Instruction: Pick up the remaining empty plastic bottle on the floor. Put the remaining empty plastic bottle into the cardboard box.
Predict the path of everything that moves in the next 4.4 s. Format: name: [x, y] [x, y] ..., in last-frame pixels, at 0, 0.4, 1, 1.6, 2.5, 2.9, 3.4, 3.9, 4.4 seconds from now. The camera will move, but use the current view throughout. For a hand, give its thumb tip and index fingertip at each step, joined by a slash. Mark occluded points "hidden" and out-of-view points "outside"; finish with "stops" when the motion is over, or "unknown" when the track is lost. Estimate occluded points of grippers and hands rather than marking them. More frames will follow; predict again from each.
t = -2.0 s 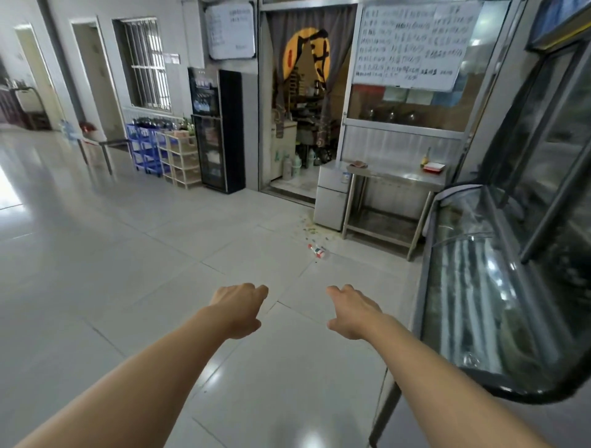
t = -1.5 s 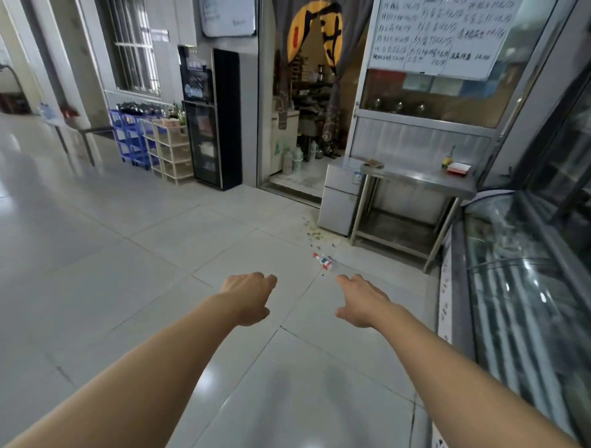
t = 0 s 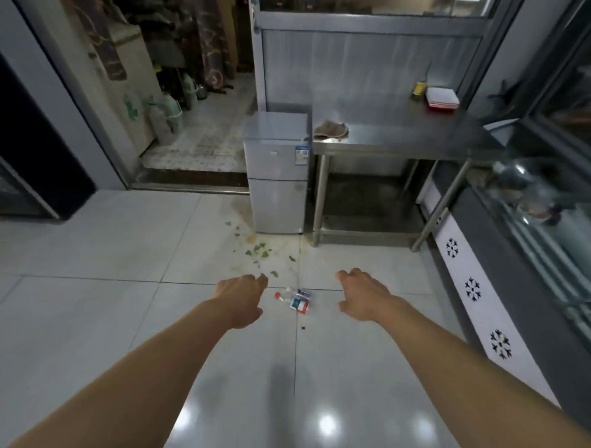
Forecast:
clear plastic bottle with red, white and green label: [295, 303] [295, 303] [295, 303] [295, 303] [299, 285] [309, 241] [331, 213] [380, 261] outside
clear plastic bottle with blue label and white cap: [301, 294] [301, 294] [301, 294] [302, 292] [318, 275] [334, 234] [366, 210] [432, 275] outside
left hand: [263, 302]/[265, 279] [285, 259]/[288, 247] [291, 273]/[292, 264] [288, 302]/[291, 291] [289, 286]/[291, 275] [297, 242]/[300, 230] [318, 211]/[325, 198] [361, 252]/[380, 234] outside
right hand: [338, 301]/[338, 273] [326, 264]/[329, 252] [309, 280]/[312, 274] [302, 295]/[308, 289] [318, 279]/[326, 275] [335, 239]/[344, 234] [364, 218]/[381, 213] [426, 285]/[465, 286] unknown

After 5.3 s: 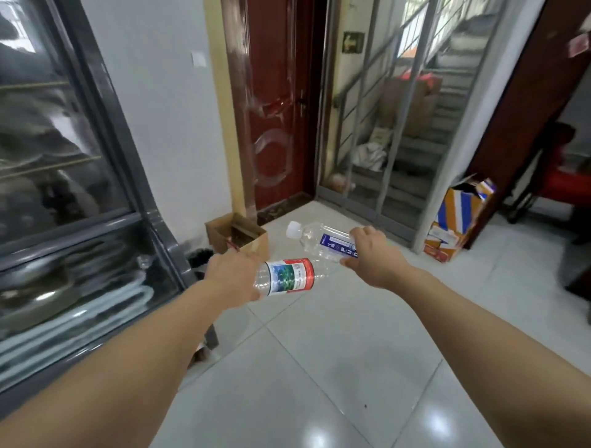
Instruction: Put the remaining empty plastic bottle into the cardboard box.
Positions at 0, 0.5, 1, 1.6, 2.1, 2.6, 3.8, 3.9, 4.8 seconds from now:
clear plastic bottle with red, white and green label: [284, 277] [328, 199] [319, 162] [302, 139] [270, 143] [245, 149] [250, 196] [249, 201] [245, 244]
clear plastic bottle with blue label and white cap: [333, 242] [363, 173] [345, 140] [320, 121] [284, 124] [248, 131] [233, 187] [232, 194] [233, 245]
left hand: [263, 284]/[257, 255] [317, 203]/[308, 187] [314, 163]/[306, 153] [302, 139]/[293, 132] [272, 143]/[260, 138] [249, 151]/[236, 149] [256, 196]/[249, 202] [255, 202]/[248, 208] [250, 246]/[243, 252]
right hand: [339, 256]/[350, 235] [369, 180]/[374, 169] [350, 144]/[354, 138] [323, 124]/[323, 119] [289, 125]/[286, 123] [253, 131]/[249, 129] [236, 184]/[228, 186] [235, 191]/[228, 193] [236, 241]/[226, 244]

